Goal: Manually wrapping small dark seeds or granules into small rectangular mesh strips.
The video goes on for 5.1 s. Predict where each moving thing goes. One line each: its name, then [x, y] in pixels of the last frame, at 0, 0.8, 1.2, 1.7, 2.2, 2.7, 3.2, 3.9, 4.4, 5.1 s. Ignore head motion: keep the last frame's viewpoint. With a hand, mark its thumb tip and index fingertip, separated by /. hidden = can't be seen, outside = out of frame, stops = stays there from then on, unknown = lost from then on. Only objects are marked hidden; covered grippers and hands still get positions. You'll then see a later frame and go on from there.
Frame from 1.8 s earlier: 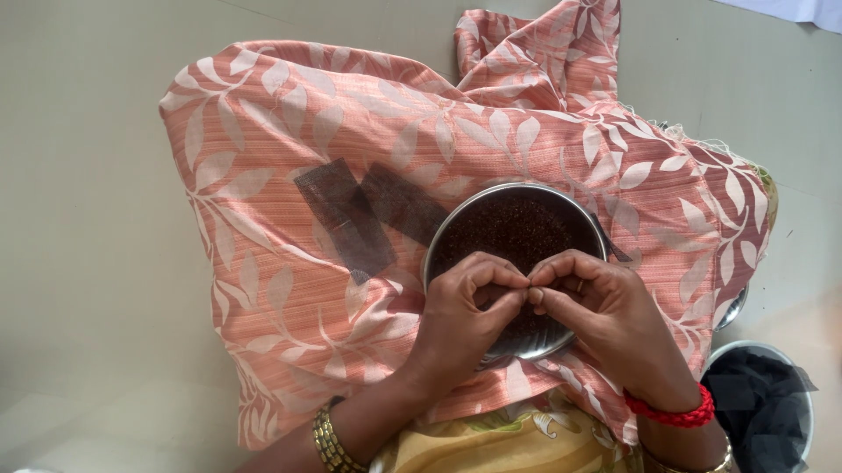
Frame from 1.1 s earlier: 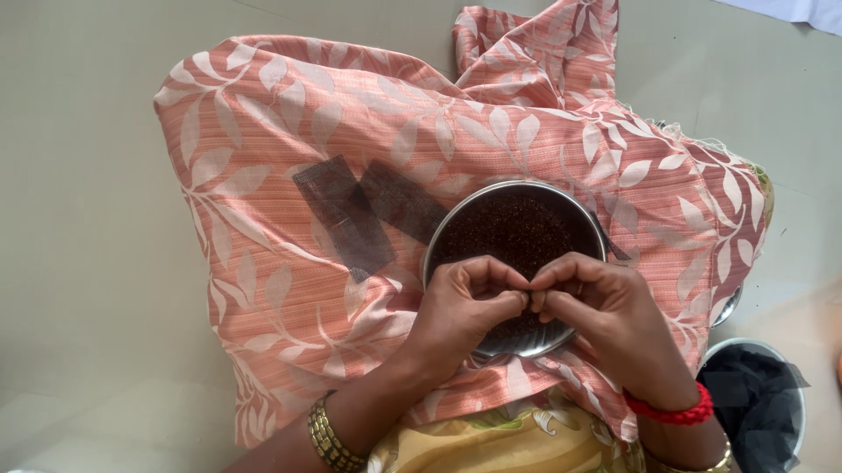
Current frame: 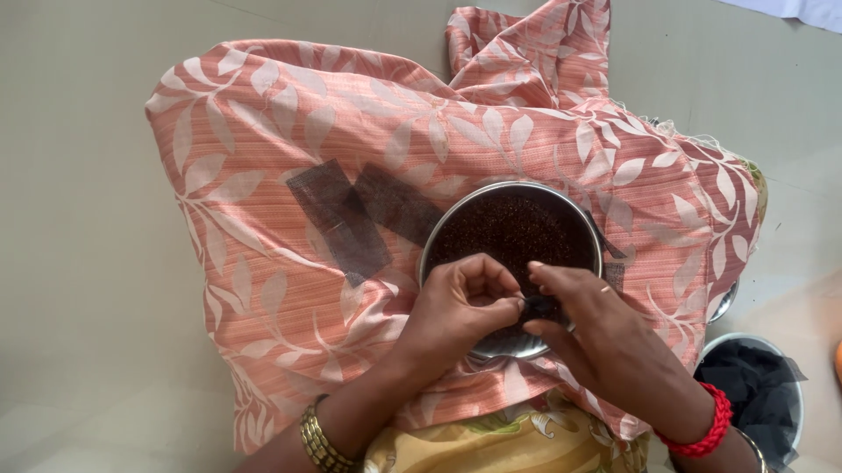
small black mesh seed wrap: [535, 307] [530, 300] [521, 310] [533, 294] [559, 330] hidden hidden hidden hidden hidden
small black mesh strip: [608, 240] [608, 240] [608, 240] [608, 240] [608, 240] [608, 240] [608, 240] [588, 226] [513, 270] [486, 279]
left hand: [520, 305]/[513, 294] [520, 303]/[505, 288] [517, 312]/[506, 299] [514, 294]/[525, 278] [550, 341]/[558, 332] [506, 294]/[517, 279] [474, 273]/[473, 252] [471, 278]/[475, 257] [497, 273]/[508, 267] [469, 274]/[479, 269]
right hand: [535, 319]/[538, 265] [553, 300]/[546, 280] [546, 330]/[535, 307] [544, 309]/[545, 303] [573, 331]/[570, 358] [735, 289]/[724, 305] [582, 288]/[574, 259] [602, 246]/[600, 230] [526, 309]/[521, 289] [518, 303]/[513, 292]

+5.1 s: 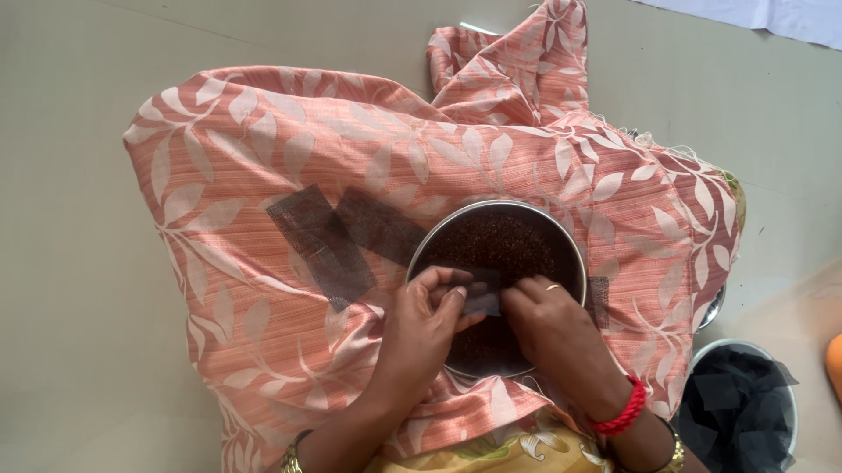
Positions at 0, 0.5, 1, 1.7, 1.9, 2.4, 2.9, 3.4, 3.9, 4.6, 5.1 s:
small black mesh strip: [482, 292] [496, 303] [500, 306] [506, 300] [508, 303] [506, 306] [519, 297] [517, 302] [526, 299] [547, 302] [518, 289]
left hand: [464, 287]/[474, 281] [485, 289]/[500, 284] [485, 290]/[502, 283] [492, 291]/[506, 291] [490, 295]/[505, 297] [490, 299]/[506, 298] [503, 296]/[516, 298] [502, 303]/[513, 299] [511, 309]/[516, 293] [523, 310]/[528, 296] [509, 297]/[513, 290]
right hand: [514, 314]/[509, 303] [525, 314]/[513, 291] [534, 309]/[528, 288] [525, 320]/[523, 300] [524, 323]/[524, 304] [524, 311]/[524, 299] [530, 302]/[528, 289] [533, 315]/[525, 298] [534, 314]/[532, 298] [568, 322]/[553, 297] outside

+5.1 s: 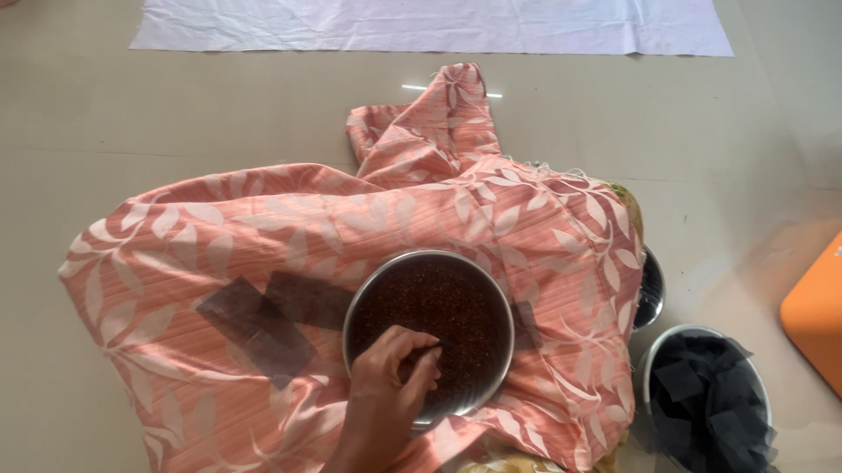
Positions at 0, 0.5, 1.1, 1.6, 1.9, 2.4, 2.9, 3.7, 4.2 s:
small black mesh strip: [433, 348] [432, 345] [432, 352] [432, 352] [434, 351] [450, 353] [447, 346] [454, 360] [452, 358]
left hand: [433, 355]/[437, 347] [432, 355]/[436, 347] [431, 361]/[436, 355] [433, 361]/[437, 357] [435, 359]/[439, 357] [445, 364]/[449, 357] [442, 368]/[433, 332] [446, 370]/[450, 357] [449, 369]/[449, 359]
right hand: outside/[814, 357] [841, 408]/[812, 394] [800, 416]/[776, 401] [794, 376]/[766, 359] [695, 369]/[672, 352] [464, 367]/[453, 337] [470, 355]/[459, 341] [468, 365]/[457, 357] [462, 366]/[458, 358]

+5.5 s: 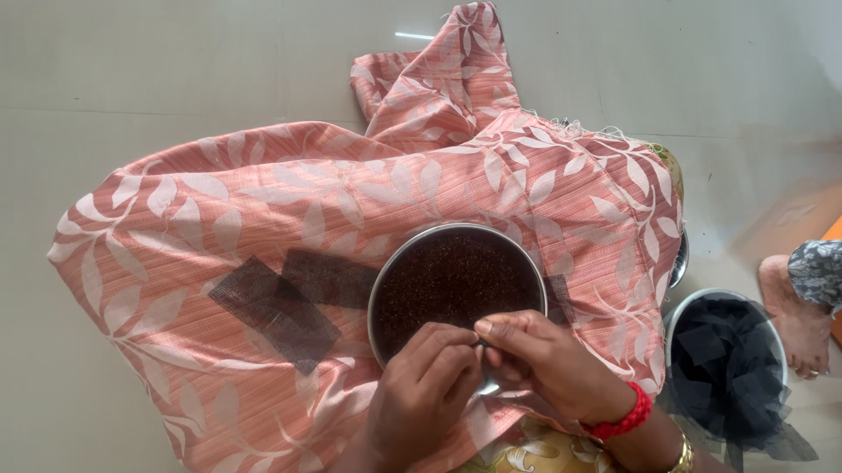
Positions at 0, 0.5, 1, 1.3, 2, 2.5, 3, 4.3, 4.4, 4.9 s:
left hand: [483, 357]/[470, 356] [475, 353]/[462, 349] [463, 346]/[448, 335] [477, 353]/[463, 349] [457, 350]/[444, 337] [434, 326]/[433, 305] [303, 301]/[263, 254] [374, 298]/[373, 275] [391, 300]/[390, 276] [365, 297]/[359, 263]
right hand: [487, 324]/[503, 359] [485, 338]/[504, 359] [475, 350]/[473, 316] [481, 344]/[494, 352] [482, 359]/[475, 336] [677, 240]/[662, 244] [688, 241]/[689, 261] [661, 327]/[674, 315] [679, 304]/[683, 301] [549, 277]/[546, 250]

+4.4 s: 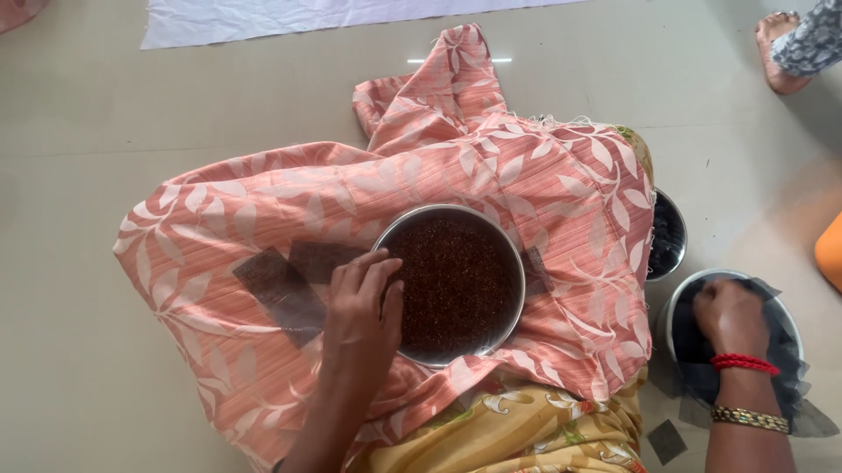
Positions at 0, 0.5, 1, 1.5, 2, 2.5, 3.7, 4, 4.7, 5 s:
small black mesh strip: [534, 272] [540, 265] [484, 282] [446, 294] [437, 304] [427, 308] [438, 305] [439, 301] [445, 307] [441, 309]
left hand: [398, 282]/[396, 260] [376, 283]/[370, 252] [457, 290]/[437, 254] [427, 290]/[438, 280] [426, 292]/[438, 281] [438, 296]/[454, 283] [444, 301]/[459, 296] [439, 296]/[464, 298] [448, 311]/[456, 301] [452, 317]/[452, 301]
right hand: [700, 293]/[705, 290] [548, 259]/[543, 234] [524, 274]/[515, 260] [474, 295]/[465, 276] [481, 298]/[474, 290] [464, 306]/[450, 291] [471, 311]/[465, 304] [478, 300]/[475, 293] [478, 308]/[467, 294] [475, 314]/[466, 297]

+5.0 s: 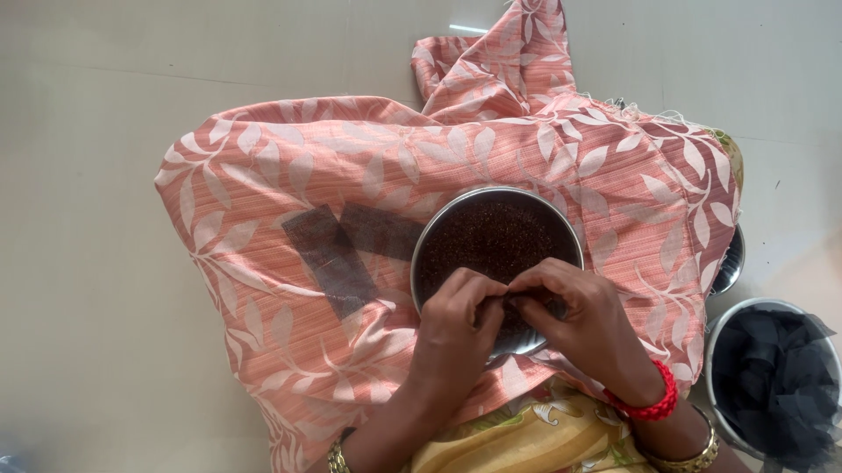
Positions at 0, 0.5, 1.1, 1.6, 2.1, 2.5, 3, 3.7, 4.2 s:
small black mesh strip: [507, 297] [501, 287] [518, 290] [512, 292] [514, 291] [507, 300] [513, 305] [517, 313] [515, 313]
left hand: [498, 304]/[502, 288] [501, 289]/[502, 267] [505, 301]/[509, 289] [505, 297]/[502, 295] [507, 301]/[511, 294] [505, 305]/[501, 295] [508, 308]/[503, 300] [512, 315]/[500, 301] [517, 325]/[505, 309]
right hand: [520, 304]/[514, 286] [522, 299]/[511, 285] [529, 299]/[516, 290] [525, 300]/[508, 288] [526, 301]/[520, 294] [521, 307]/[514, 291] [532, 317]/[525, 303] [521, 344]/[525, 301] [528, 306]/[538, 332]

